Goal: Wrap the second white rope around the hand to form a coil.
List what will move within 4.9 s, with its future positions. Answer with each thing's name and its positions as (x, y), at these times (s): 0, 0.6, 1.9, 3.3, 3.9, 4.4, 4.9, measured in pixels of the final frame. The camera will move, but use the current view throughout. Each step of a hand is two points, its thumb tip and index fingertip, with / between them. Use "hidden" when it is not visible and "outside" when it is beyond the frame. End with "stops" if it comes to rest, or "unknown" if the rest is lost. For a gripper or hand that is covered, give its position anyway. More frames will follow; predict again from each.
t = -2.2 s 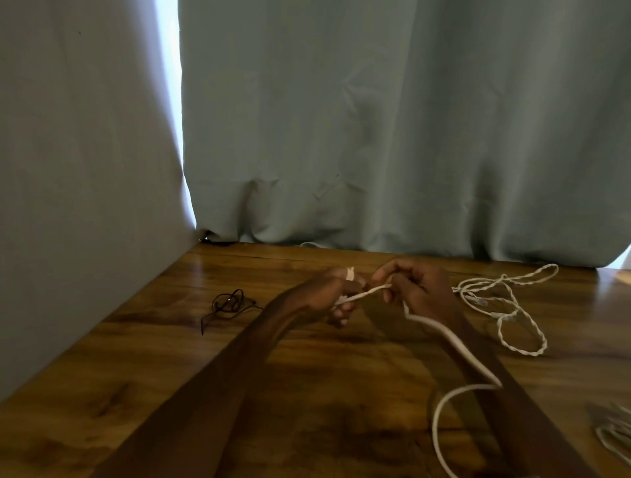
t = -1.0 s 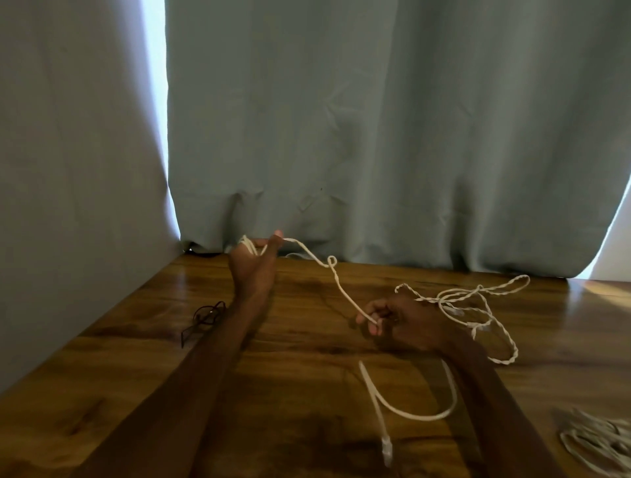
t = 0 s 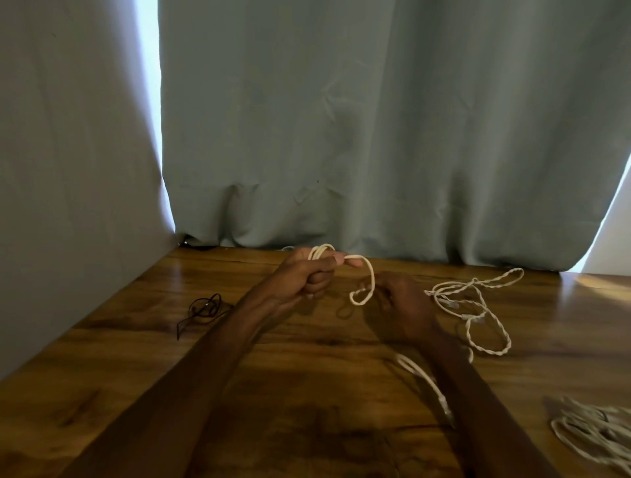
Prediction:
smooth white cable: (363, 260) (337, 251) (332, 265) (350, 268) (362, 268) (288, 283) (329, 293)
left hand: (341, 261)/(355, 266) (310, 259)/(323, 266) (325, 220)/(340, 227) (339, 271)/(310, 291) (354, 258)/(326, 278) (282, 241)/(293, 238) (330, 264)/(318, 289)
right hand: (374, 287)/(362, 287) (340, 269)/(343, 303) (340, 305)/(345, 314) (367, 294)/(357, 296) (395, 269)/(389, 268) (302, 332)/(298, 332) (339, 294)/(325, 281)

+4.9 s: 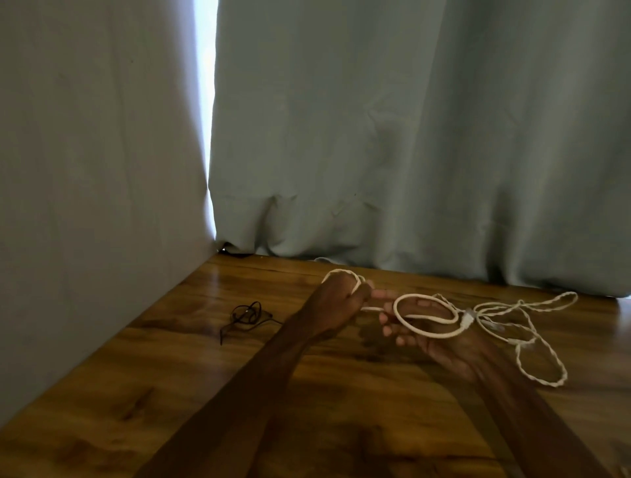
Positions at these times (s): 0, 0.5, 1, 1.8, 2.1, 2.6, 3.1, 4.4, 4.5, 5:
smooth white cable: (369, 307) (374, 306) (354, 259) (367, 270) (366, 269) (394, 315) (396, 301) (322, 256) (320, 256) (297, 258)
left hand: (371, 278)/(357, 303) (359, 294)/(339, 313) (344, 253)/(327, 267) (359, 262)/(348, 277) (359, 263)/(350, 281) (413, 297)/(388, 332) (410, 287)/(396, 308) (334, 254)/(336, 244) (334, 254)/(338, 245) (309, 257)/(314, 250)
right hand: (380, 309)/(365, 295) (421, 271)/(407, 271) (475, 303)/(470, 293) (364, 323)/(356, 314) (410, 274)/(398, 302) (477, 258)/(454, 261) (432, 288)/(423, 301) (372, 352)/(367, 360) (378, 370)/(367, 372) (377, 311)/(371, 315)

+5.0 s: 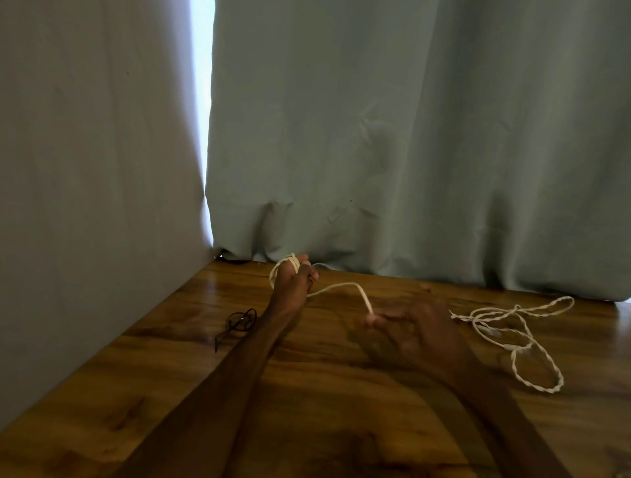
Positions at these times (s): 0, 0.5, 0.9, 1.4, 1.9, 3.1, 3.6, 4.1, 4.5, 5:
smooth white cable: (292, 264) (312, 274) (376, 327) (382, 299) (331, 296) (366, 322) (378, 326) (411, 316) (386, 322) (387, 326)
left hand: (305, 263)/(309, 256) (323, 272)/(331, 281) (391, 298)/(400, 362) (385, 278)/(390, 303) (335, 265)/(355, 274) (378, 274)/(376, 330) (391, 279)/(379, 329) (397, 279)/(412, 337) (394, 288)/(381, 328) (389, 281)/(379, 331)
right hand: (370, 317)/(365, 321) (399, 290)/(383, 306) (453, 265)/(432, 271) (388, 329)/(388, 353) (352, 333)/(357, 355) (372, 309)/(379, 304) (385, 299)/(387, 327) (402, 296)/(392, 314) (391, 296)/(392, 315) (390, 298)/(392, 311)

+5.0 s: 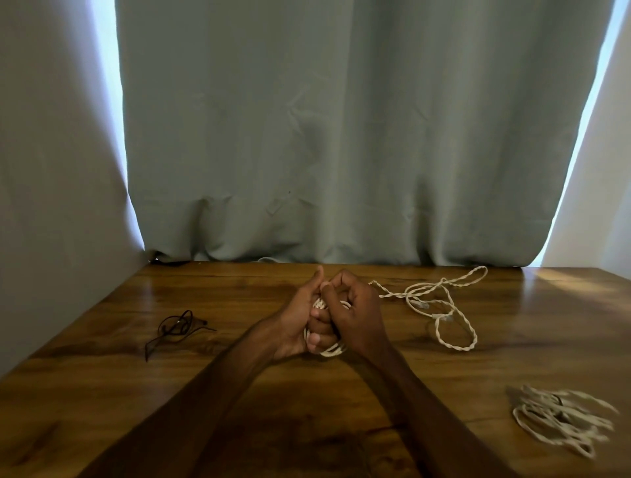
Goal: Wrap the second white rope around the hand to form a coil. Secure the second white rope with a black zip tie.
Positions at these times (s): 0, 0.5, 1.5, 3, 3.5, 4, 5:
smooth white cable: (321, 309) (333, 304) (329, 340) (183, 261) (179, 269) (183, 269) (216, 282)
black zip tie: (183, 323) (183, 323) (183, 323) (183, 323) (184, 313) (202, 300) (299, 274)
black zip tie: (164, 330) (164, 330) (164, 330) (164, 330) (171, 331) (186, 339) (176, 338)
left hand: (322, 267)/(313, 315) (341, 272)/(337, 316) (329, 295)/(337, 318) (168, 240)/(164, 257) (168, 247)/(167, 262) (169, 248)/(170, 260) (207, 255)/(202, 275)
right hand: (324, 282)/(327, 295) (342, 274)/(345, 292) (340, 284)/(342, 303) (201, 322)/(195, 308) (188, 308)/(181, 313) (214, 295)/(209, 292) (286, 283)/(279, 281)

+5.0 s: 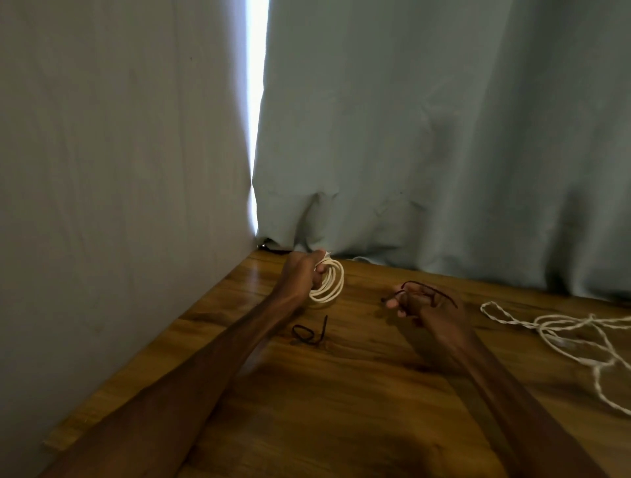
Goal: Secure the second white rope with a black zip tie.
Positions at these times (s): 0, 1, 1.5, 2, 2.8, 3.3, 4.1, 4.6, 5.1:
smooth white cable: (328, 279) (391, 303) (396, 293) (390, 290) (387, 284) (392, 288) (399, 284) (393, 280) (392, 279)
black zip tie: (418, 285) (397, 290) (432, 269) (401, 301) (394, 313) (393, 303) (388, 312) (397, 293) (398, 292)
left hand: (321, 251)/(317, 271) (410, 263)/(402, 281) (418, 271)/(407, 288) (405, 280)/(403, 289) (406, 272)/(400, 286) (407, 278)/(405, 295) (413, 281)/(408, 295) (406, 266)/(400, 289) (393, 263)/(393, 284)
right hand: (404, 293)/(396, 289) (411, 290)/(412, 281) (428, 283)/(426, 279) (414, 328)/(401, 314) (394, 303)/(386, 305) (395, 311)/(389, 309) (393, 334)/(380, 322) (398, 290)/(386, 300) (396, 301)/(387, 303)

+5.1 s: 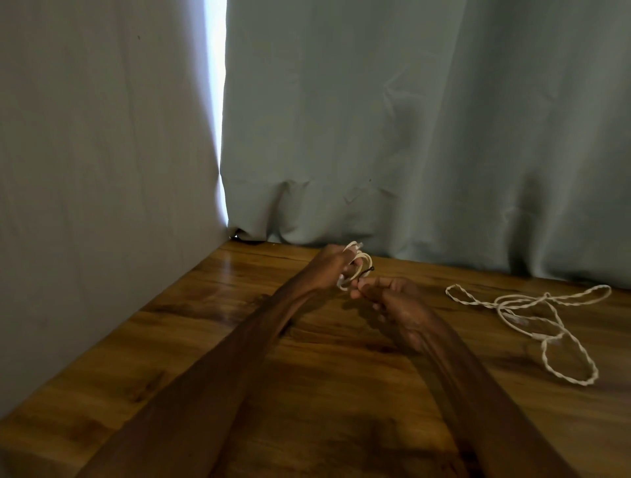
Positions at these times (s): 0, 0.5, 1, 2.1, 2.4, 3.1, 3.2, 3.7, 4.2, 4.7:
smooth white cable: (357, 264) (359, 259) (358, 260) (362, 262) (352, 256) (364, 304) (371, 304) (377, 309) (386, 309) (393, 309)
black zip tie: (363, 276) (366, 286) (363, 271) (358, 258) (346, 246) (383, 243) (391, 243) (387, 245) (390, 268) (391, 265)
left hand: (359, 248)/(358, 269) (359, 237)/(359, 265) (359, 246)/(358, 246) (360, 249)/(370, 254) (345, 243)/(355, 251) (376, 273)/(378, 287) (378, 271)/(375, 291) (375, 268)/(370, 277) (385, 281)/(380, 267) (384, 266)/(382, 275)
right hand: (360, 285)/(351, 287) (362, 286)/(365, 295) (359, 272)/(355, 281) (361, 278)/(360, 271) (356, 279)/(343, 274) (377, 258)/(374, 257) (384, 253)/(382, 256) (385, 250)/(381, 258) (389, 274)/(388, 284) (396, 299)/(400, 295)

